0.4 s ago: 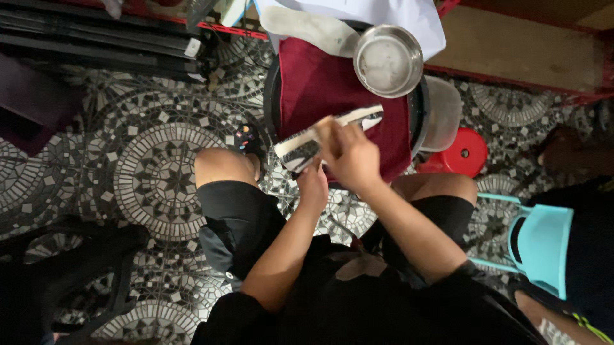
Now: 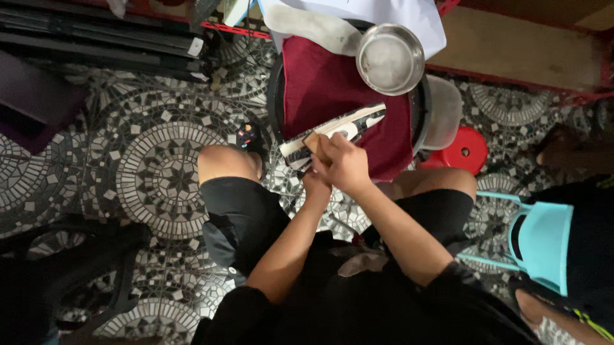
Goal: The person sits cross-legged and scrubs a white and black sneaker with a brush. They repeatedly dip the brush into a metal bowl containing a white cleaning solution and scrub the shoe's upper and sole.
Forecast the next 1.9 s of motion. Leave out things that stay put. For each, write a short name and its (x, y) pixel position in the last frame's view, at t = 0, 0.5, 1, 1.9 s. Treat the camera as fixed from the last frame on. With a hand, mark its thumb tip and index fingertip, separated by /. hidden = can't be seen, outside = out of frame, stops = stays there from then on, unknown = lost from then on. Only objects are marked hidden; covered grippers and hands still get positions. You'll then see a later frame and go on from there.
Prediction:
wooden scrub brush: (318, 146) (328, 126) (338, 122) (359, 123)
right hand: (320, 149)/(327, 148) (322, 141)/(330, 125) (342, 141)/(329, 128) (355, 142)/(348, 126)

